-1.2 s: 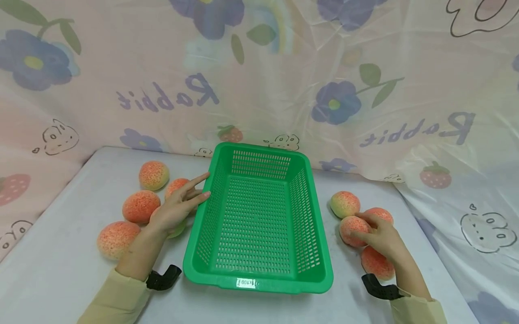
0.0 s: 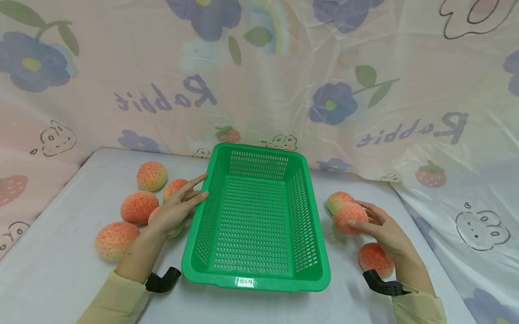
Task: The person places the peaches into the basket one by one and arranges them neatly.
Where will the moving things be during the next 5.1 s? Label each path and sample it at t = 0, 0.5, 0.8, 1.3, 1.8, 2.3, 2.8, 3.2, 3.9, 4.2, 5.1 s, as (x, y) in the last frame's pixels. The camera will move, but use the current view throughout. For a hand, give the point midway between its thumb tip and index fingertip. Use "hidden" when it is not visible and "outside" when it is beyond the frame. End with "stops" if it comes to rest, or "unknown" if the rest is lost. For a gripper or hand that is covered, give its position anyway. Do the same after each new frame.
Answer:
speckled orange and cream peach: (350, 219) (343, 203) (332, 192) (311, 172) (291, 162) (269, 162) (249, 167) (240, 174) (235, 176) (234, 177) (232, 186)
right hand: (354, 213) (347, 197) (336, 185) (317, 164) (295, 155) (270, 154) (251, 160) (241, 168) (235, 170) (237, 171) (239, 175)

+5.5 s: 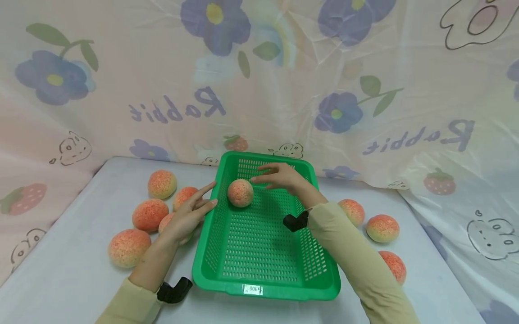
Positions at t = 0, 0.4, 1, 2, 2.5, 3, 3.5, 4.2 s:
red and yellow-green peach: (351, 212) (351, 212) (351, 212) (351, 212) (351, 212) (351, 212) (346, 211) (349, 200)
right hand: (257, 175) (275, 167) (304, 160) (338, 174) (346, 181) (348, 189) (347, 200) (350, 190)

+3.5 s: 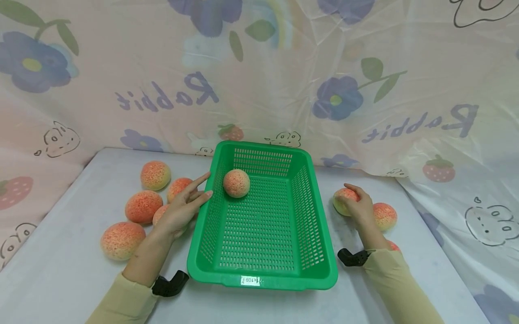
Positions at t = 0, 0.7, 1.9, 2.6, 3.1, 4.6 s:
red and yellow-green peach: (345, 202) (348, 191) (310, 150) (275, 154) (265, 167) (262, 179)
right hand: (346, 190) (348, 179) (309, 138) (274, 144) (262, 158) (264, 161)

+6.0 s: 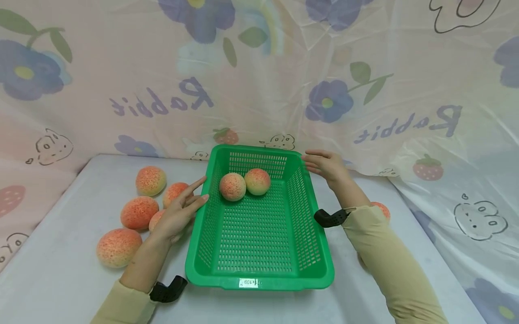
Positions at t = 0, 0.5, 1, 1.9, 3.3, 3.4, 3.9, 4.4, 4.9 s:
red and yellow-green peach: (378, 213) (378, 213) (378, 213) (378, 213) (357, 209) (355, 209) (349, 201) (339, 183) (325, 168)
right hand: (308, 154) (324, 160) (337, 167) (364, 184) (357, 199) (354, 198) (349, 188) (339, 170) (326, 155)

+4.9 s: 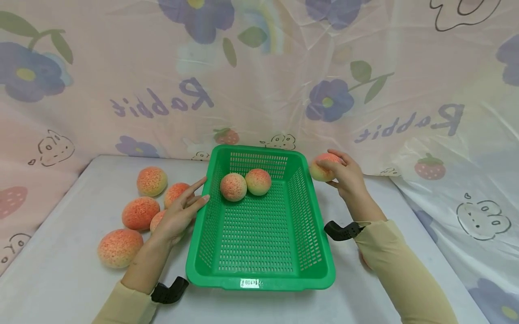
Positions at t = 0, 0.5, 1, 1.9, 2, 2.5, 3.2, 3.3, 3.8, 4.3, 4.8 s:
red and yellow-green peach: (325, 167) (306, 162) (290, 162) (282, 181) stops
right hand: (326, 155) (307, 150) (289, 152) (280, 166) (281, 165) (298, 161) (326, 165) (330, 168) (349, 186) (358, 198) (368, 211)

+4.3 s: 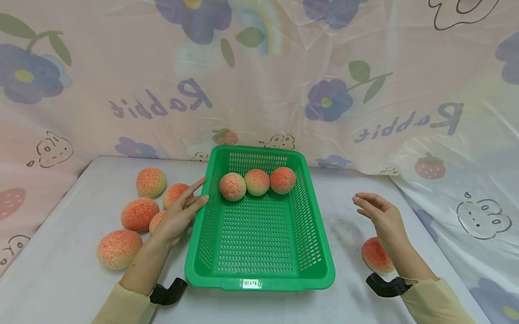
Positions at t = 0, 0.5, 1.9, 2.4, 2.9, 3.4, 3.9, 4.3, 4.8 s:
speckled red-orange peach: (378, 255) (378, 255) (379, 253) (380, 253) (379, 249) (367, 234) (353, 222) (343, 212) (332, 202)
right hand: (357, 197) (367, 210) (374, 235) (383, 242) (382, 240) (372, 226) (357, 215) (348, 206) (341, 196)

